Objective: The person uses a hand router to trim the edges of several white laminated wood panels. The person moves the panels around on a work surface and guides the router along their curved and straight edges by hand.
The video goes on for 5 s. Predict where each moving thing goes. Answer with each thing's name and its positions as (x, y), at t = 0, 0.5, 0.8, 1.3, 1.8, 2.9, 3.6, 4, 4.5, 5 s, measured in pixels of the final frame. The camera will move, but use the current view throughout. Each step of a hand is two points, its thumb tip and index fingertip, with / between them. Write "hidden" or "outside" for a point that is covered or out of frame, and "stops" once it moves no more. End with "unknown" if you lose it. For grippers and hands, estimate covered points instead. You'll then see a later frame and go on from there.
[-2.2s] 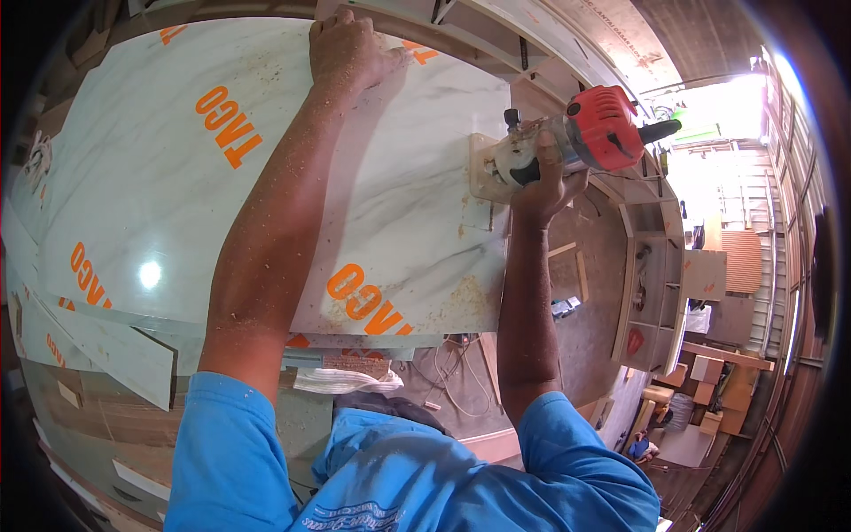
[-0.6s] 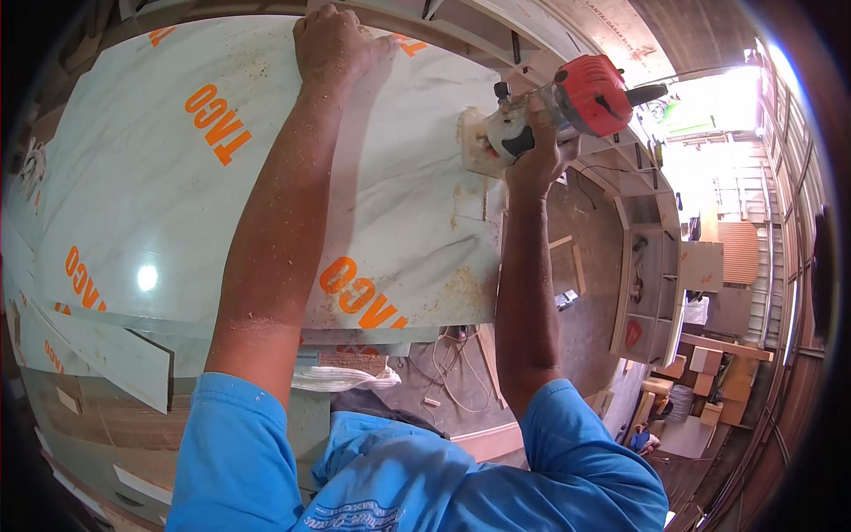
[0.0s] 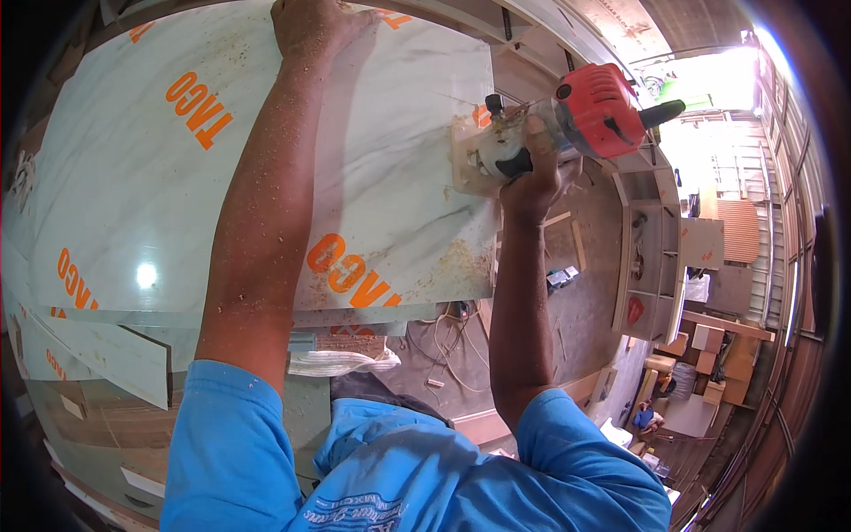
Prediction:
red hand router: (558, 128) (561, 156) (563, 159) (557, 171) (553, 114) (548, 77) (547, 71) (549, 75) (549, 77) (551, 100)
left hand: (374, 16)/(340, 19) (366, 13)/(337, 7) (376, 8)/(339, 2) (373, 16)/(338, 17) (371, 19)/(337, 14) (358, 13)/(330, 5) (363, 14)/(335, 10) (367, 16)/(336, 14) (358, 10)/(334, 8) (353, 10)/(334, 14)
right hand: (529, 122)/(545, 107) (538, 154)/(544, 135) (537, 159)/(541, 137) (538, 171)/(542, 143) (534, 109)/(537, 93) (525, 66)/(547, 58) (522, 62)/(545, 51) (521, 66)/(545, 55) (512, 73)/(541, 58) (524, 90)/(543, 78)

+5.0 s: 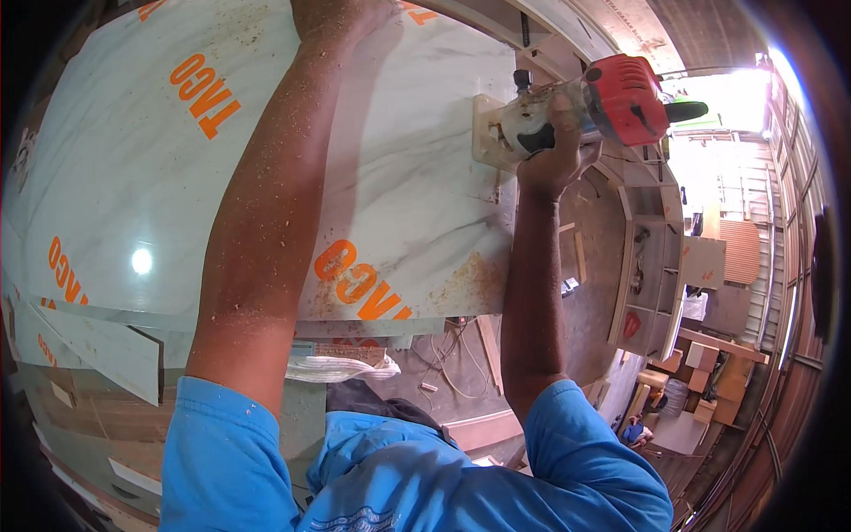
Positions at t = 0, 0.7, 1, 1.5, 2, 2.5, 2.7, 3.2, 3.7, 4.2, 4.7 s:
red hand router: (577, 114) (584, 162) (582, 181) (584, 186) (582, 189) (577, 106) (571, 89) (568, 82) (718, 182) (621, 287) (609, 281)
white marble-pattern laminated panel: (270, 149) (270, 149) (270, 149) (270, 149) (270, 149) (270, 149) (270, 149) (270, 149) (270, 149) (251, 140) (279, 177)
left hand: (377, 1)/(356, 4) (386, 2)/(356, 2) (380, 2)/(354, 2) outside outside (385, 0)/outside (394, 10)/outside (392, 10)/outside outside (183, 235)/(151, 244) (220, 255)/(180, 273)
right hand: (552, 102)/(570, 90) (555, 158)/(570, 142) (550, 174)/(569, 149) (563, 179)/(569, 153) (567, 191)/(577, 164) (552, 99)/(578, 91) (551, 80)/(575, 71) (545, 73)/(568, 63) (696, 171)/(699, 152) (630, 290)/(622, 279) (623, 278)/(607, 269)

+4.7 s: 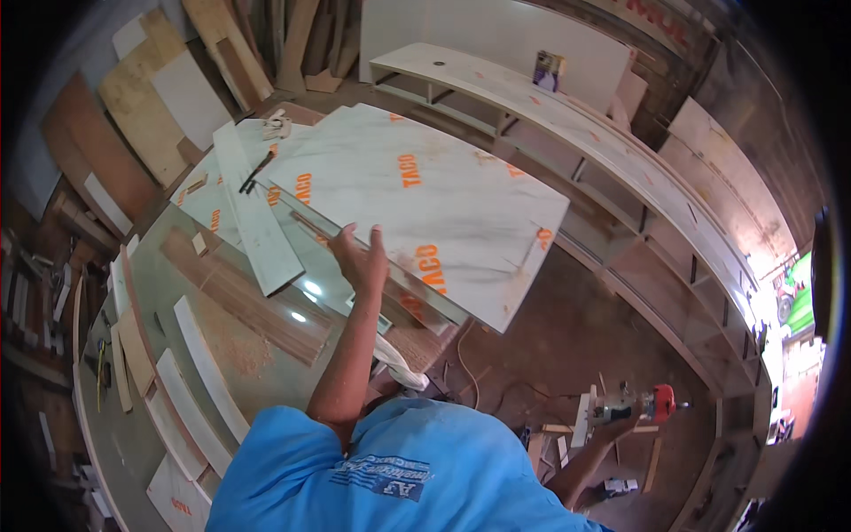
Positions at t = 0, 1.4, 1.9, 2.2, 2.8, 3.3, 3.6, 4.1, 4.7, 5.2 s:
red hand router: (632, 408) (620, 365) (616, 371) (623, 374) (613, 393) (632, 399) (630, 415) (631, 436) (628, 418) (629, 369)
white marble-pattern laminated panel: (419, 209) (383, 220) (339, 247) (288, 264) (221, 269) (209, 256) stops
white marble-pattern laminated panel: (335, 117) (335, 117) (335, 117) (335, 117) (335, 117) (335, 117) (400, 208) (403, 215) (406, 211) (413, 212)
left hand: (379, 230)/(355, 229) (345, 259)/(351, 281) (285, 311)/(309, 320) (248, 341)/(272, 349) (176, 307)/(188, 309) (215, 242)/(207, 245) (303, 195)/(306, 217) (295, 207)/(294, 218) (298, 209)/(287, 225) (311, 207)/(295, 219)
right hand: (646, 405)/(634, 397) (635, 353)/(627, 347) (628, 355)/(620, 351) (626, 354)/(617, 355) (631, 386)/(616, 396) (646, 392)/(637, 380) (638, 414)/(633, 399) (637, 435)/(631, 427) (632, 415)/(626, 407) (631, 362)/(628, 353)

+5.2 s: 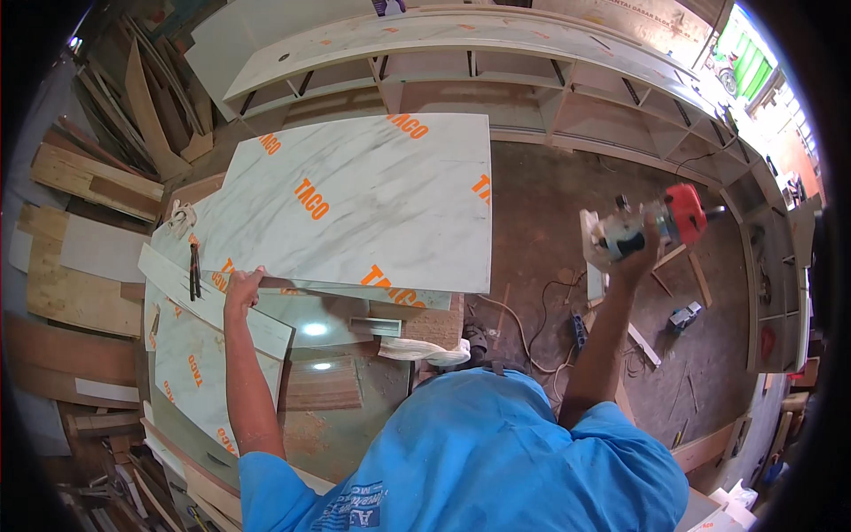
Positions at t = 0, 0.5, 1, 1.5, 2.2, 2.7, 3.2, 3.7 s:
red hand router: (649, 225) (580, 164) (524, 161) (502, 162) (502, 167) stops
left hand: (261, 266)/(256, 287) (354, 144)/(338, 144) (410, 119)/(389, 114) (408, 116)/(388, 114) (409, 118)/(382, 113) (413, 118)/(386, 114) (406, 114)/(384, 116) (406, 115)/(384, 116)
right hand: (647, 218)/(639, 210) (561, 162)/(579, 150) (507, 164)/(516, 151) (486, 166)/(496, 153) (486, 175)/(494, 158) stops

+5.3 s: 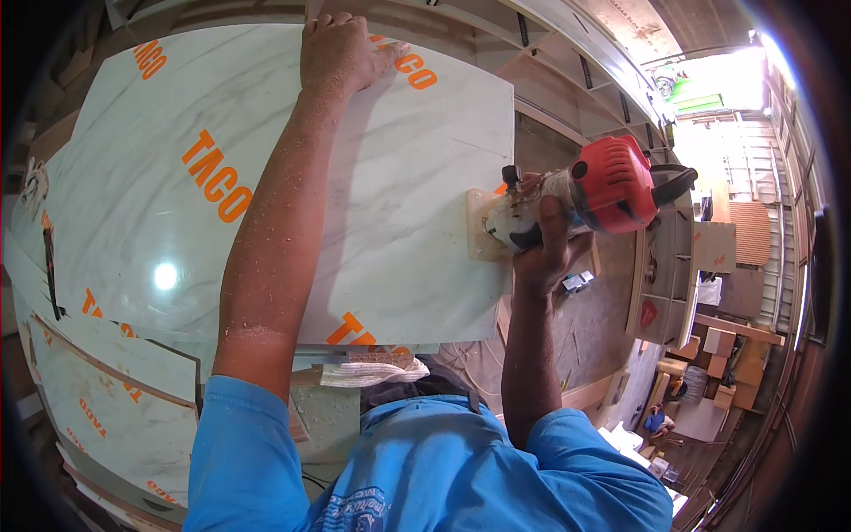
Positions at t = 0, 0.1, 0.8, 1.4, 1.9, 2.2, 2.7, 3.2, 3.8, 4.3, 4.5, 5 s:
red hand router: (566, 199) (564, 191) (566, 147) (563, 125) (559, 112) (555, 110) (557, 105) (559, 132) (560, 170) (561, 203) (561, 205) (558, 233)
right hand: (541, 201)/(556, 181) (536, 190)/(549, 171) (549, 145)/(562, 131) (542, 118)/(564, 107) (542, 107)/(562, 95) (536, 103)/(560, 93) (536, 102)/(559, 93) (541, 125)/(560, 111) (542, 169)/(558, 152) (534, 203)/(552, 185) (532, 204)/(549, 185) (533, 241)/(557, 198)

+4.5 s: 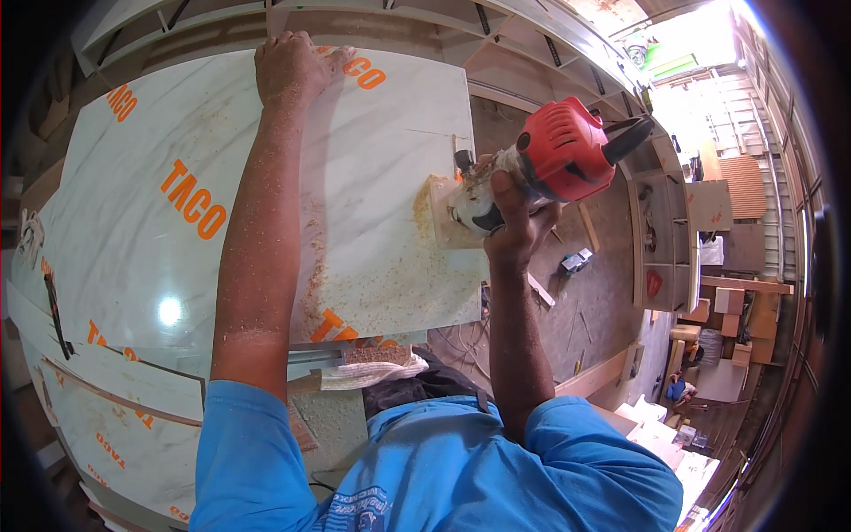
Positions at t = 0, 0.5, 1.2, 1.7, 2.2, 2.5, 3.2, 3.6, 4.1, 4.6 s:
red hand router: (523, 174) (522, 202) (527, 174) (526, 120) (514, 91) (516, 90) (523, 121) (526, 149) (526, 187) (528, 211)
right hand: (490, 177)/(508, 158) (496, 213)/(518, 168) (502, 177)/(516, 152) (504, 119)/(514, 102) (497, 85)/(516, 72) (497, 85)/(514, 70) (507, 115)/(521, 101) (511, 147)/(521, 132) (505, 189)/(511, 171) (500, 216)/(524, 181)

